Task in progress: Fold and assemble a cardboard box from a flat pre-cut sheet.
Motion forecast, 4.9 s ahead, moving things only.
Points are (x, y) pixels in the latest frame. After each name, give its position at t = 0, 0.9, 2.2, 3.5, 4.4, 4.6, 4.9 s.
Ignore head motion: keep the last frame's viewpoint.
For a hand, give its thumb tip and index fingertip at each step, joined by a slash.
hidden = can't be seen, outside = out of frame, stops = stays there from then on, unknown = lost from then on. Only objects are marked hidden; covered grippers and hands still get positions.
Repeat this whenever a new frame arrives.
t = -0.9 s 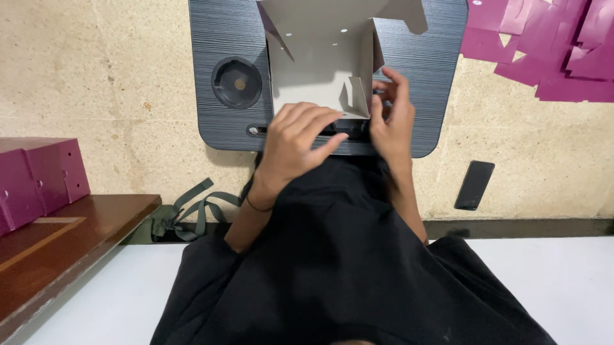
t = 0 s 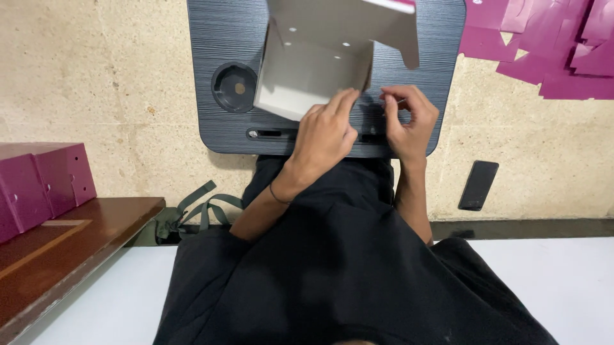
magenta cardboard box: (317, 65) (326, 65) (332, 57) (333, 63) (350, 55) (349, 57) (356, 59)
left hand: (349, 127)/(356, 91) (312, 116)/(326, 80) (285, 112)/(288, 112) (327, 112)/(330, 116) (282, 34)/(284, 28) (291, 13)/(291, 6) (306, 41)/(303, 32)
right hand: (387, 92)/(381, 88) (364, 115)/(380, 106) (360, 103)/(360, 101) (345, 117)/(346, 116) (408, 79)/(409, 81) (403, 80)/(411, 78) (431, 79)/(444, 71)

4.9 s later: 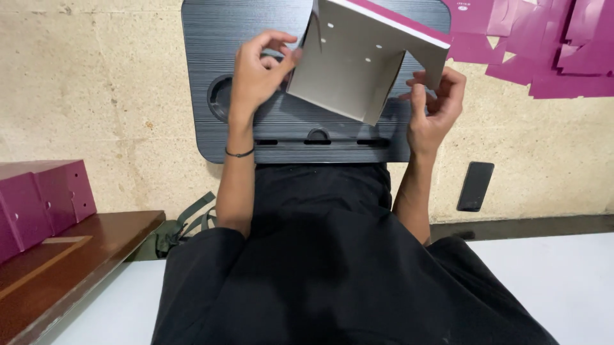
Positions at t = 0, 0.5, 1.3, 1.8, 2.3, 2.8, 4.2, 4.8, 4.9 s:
magenta cardboard box: (347, 65) (349, 56) (349, 56) (353, 55) (353, 57) (353, 58) (359, 56) (354, 51) (354, 49)
left hand: (299, 50)/(295, 42) (317, 31)/outside (306, 29)/outside (309, 37)/outside (309, 41)/outside (309, 46)/(307, 4) (302, 87)/(303, 49) (305, 86)/(311, 83) (306, 87)/(312, 84)
right hand: (420, 82)/(432, 74) (429, 59)/(433, 55) (415, 50)/(432, 14) (411, 51)/(427, 10) (411, 51)/(426, 12) (411, 53)/(425, 14) (407, 94)/(420, 60) (395, 85)/(401, 75) (394, 85)/(400, 78)

